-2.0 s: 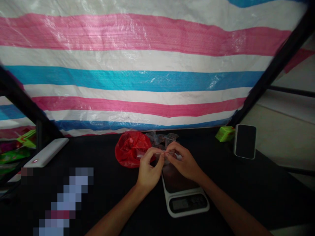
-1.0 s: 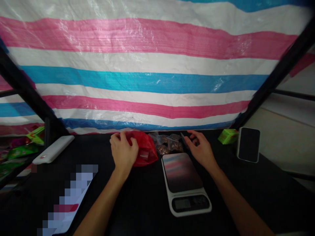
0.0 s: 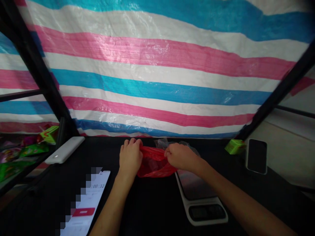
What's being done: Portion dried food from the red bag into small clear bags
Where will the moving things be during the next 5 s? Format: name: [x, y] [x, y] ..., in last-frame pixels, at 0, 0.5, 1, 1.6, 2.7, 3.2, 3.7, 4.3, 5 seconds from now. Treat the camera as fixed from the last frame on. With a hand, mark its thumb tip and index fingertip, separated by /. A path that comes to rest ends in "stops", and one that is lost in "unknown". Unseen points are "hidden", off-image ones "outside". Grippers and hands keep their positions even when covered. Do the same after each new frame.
red plastic bag: [155, 163] [156, 162] [156, 170] [151, 174] [144, 171] [152, 173] stops
small clear zip bag: [188, 148] [188, 148] [188, 148] [188, 148] [184, 150] [177, 143] [170, 151] [170, 152] [170, 155]
left hand: [135, 149]/[141, 145] [152, 161]/[158, 164] [142, 165]/[145, 171] [134, 164]/[146, 155] [166, 175]/[176, 167] [164, 159]/[172, 156] [172, 150]/[167, 149] [172, 151]/[170, 151] [164, 155]/[164, 158]
right hand: [169, 153]/[168, 157] [160, 168]/[160, 167] [166, 171]/[163, 170] [165, 178]/[157, 169] [190, 151]/[189, 151] [180, 140]/[179, 142] [170, 154]/[170, 156] stops

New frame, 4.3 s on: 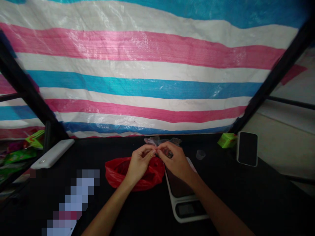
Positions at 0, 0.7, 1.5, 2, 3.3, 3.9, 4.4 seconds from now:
small clear zip bag: [157, 151] [156, 154] [151, 153] [147, 157] [187, 141] [189, 143] [191, 147]
small clear zip bag: hidden hidden hidden hidden [175, 148] [173, 146] [159, 149]
left hand: [158, 150]/[157, 150] [152, 154]/[151, 157] [143, 163]/[152, 143] [147, 170]/[152, 141] [143, 157]/[145, 144] [142, 148]/[150, 146] [154, 148]/[155, 149]
right hand: [159, 151]/[157, 151] [159, 152]/[158, 153] [154, 156]/[152, 146] [152, 160]/[149, 157] [194, 136]/[191, 134] [179, 150]/[177, 147] [168, 146]/[163, 144]

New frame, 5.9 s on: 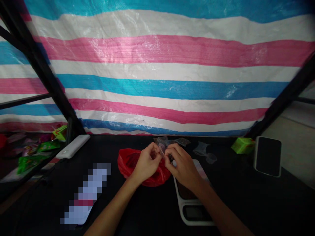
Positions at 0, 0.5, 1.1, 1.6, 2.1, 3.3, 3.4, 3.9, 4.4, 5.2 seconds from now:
small clear zip bag: [163, 152] [164, 154] [163, 156] [155, 151] [156, 151] [154, 158] [154, 157] [154, 156] [200, 142] hidden
left hand: [163, 155]/[161, 154] [166, 153]/[164, 158] [164, 157]/[159, 163] [153, 150]/[152, 157] [149, 156]/[154, 140] [160, 173]/[163, 150] [160, 171]/[164, 151] [160, 168]/[163, 150] [151, 149]/[156, 144] [158, 152]/[160, 150]
right hand: [168, 157]/[165, 158] [168, 157]/[166, 158] [167, 158]/[167, 161] [167, 151]/[164, 143] [164, 154]/[163, 147] [166, 157]/[162, 158] [166, 157]/[162, 158] [166, 157]/[164, 157] [207, 137]/[209, 132] [188, 140]/[185, 132]

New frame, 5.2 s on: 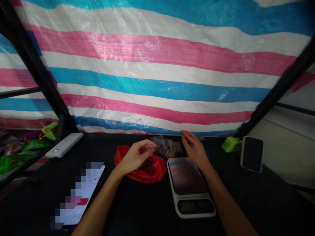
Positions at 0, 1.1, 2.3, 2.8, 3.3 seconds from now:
small clear zip bag: [172, 151] [172, 151] [169, 148] [163, 154] [161, 153]
left hand: [156, 149]/[158, 147] [157, 150]/[159, 149] [160, 152]/[160, 152] [162, 152]/[161, 156] [160, 151]/[161, 154]
right hand: [184, 138]/[181, 131] [186, 142]/[188, 139] [172, 148]/[167, 144] [165, 155]/[162, 151] [164, 155]/[162, 153]

